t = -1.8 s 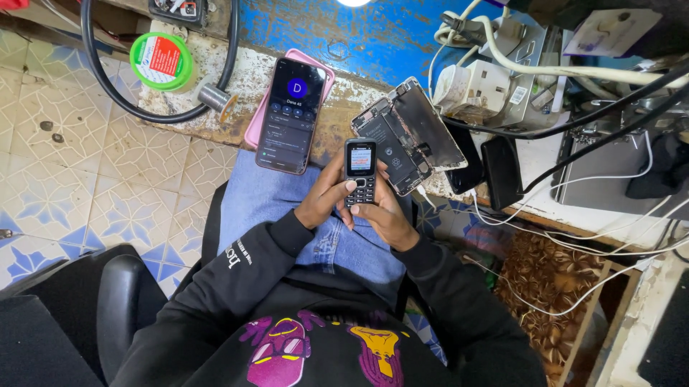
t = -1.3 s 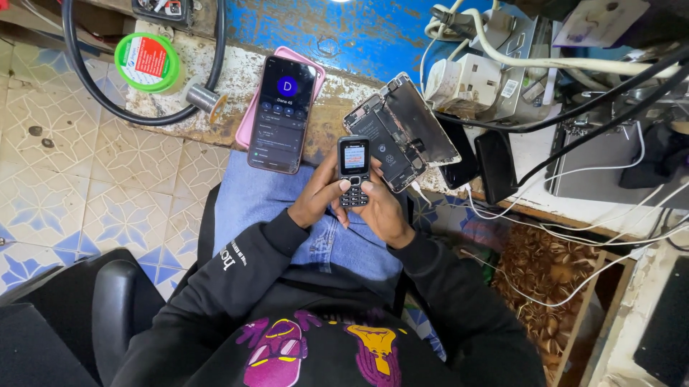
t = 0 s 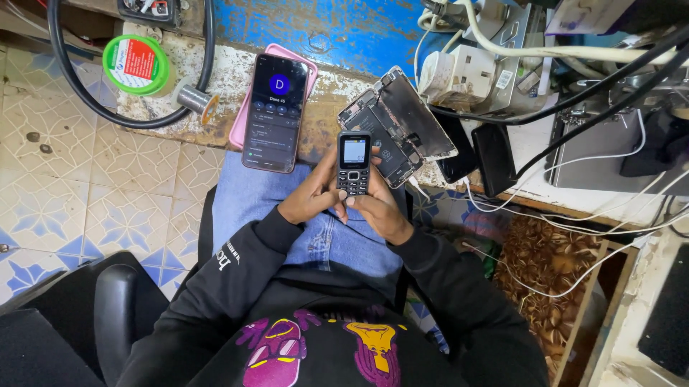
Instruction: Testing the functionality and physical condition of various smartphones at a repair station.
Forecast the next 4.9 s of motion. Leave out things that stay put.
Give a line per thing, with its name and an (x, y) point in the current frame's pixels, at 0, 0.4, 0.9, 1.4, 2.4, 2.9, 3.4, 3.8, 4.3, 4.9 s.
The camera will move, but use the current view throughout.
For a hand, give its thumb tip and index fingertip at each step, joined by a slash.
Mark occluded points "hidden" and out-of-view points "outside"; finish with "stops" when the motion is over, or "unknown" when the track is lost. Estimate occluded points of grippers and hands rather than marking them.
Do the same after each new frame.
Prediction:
left hand: (348, 195)/(358, 130) (348, 192)/(362, 130) (350, 189)/(367, 142) (348, 187)/(368, 146) (345, 187)/(367, 143) (346, 185)/(367, 139) (346, 188)/(368, 144) (342, 192)/(362, 135) (340, 193)/(363, 131) (345, 195)/(360, 126)

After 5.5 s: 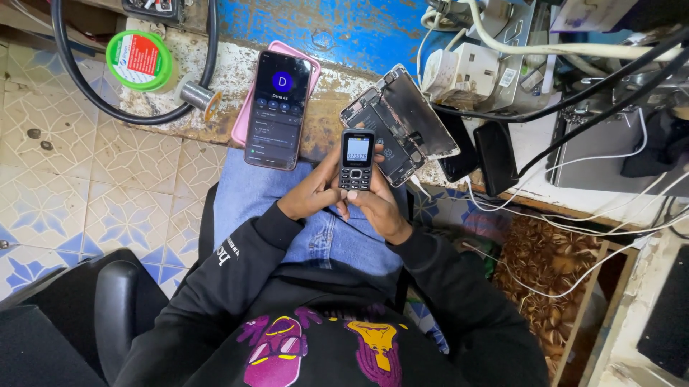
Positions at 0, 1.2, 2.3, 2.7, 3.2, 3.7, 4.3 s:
right hand: (349, 194)/(344, 163) (349, 194)/(345, 161) (362, 181)/(351, 165) (362, 179)/(350, 163) (346, 195)/(341, 161) (344, 195)/(341, 169) (349, 199)/(345, 166)

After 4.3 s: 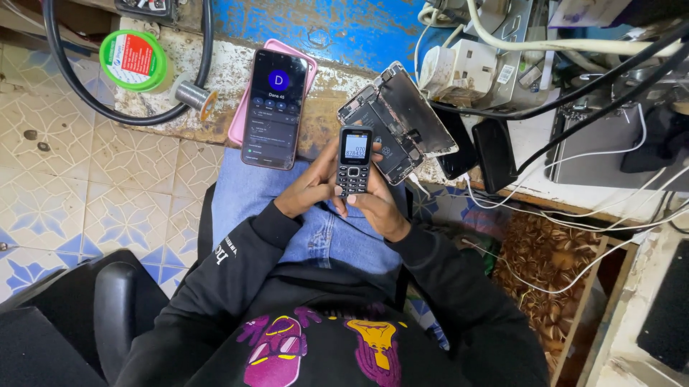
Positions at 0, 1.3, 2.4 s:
small black keypad phone: (354, 161) (352, 163) (382, 183)
left hand: (342, 190)/(362, 125) (348, 176)/(368, 136) (321, 176)/(364, 133)
right hand: (347, 198)/(343, 165) (343, 196)/(340, 171) (394, 199)/(353, 177)

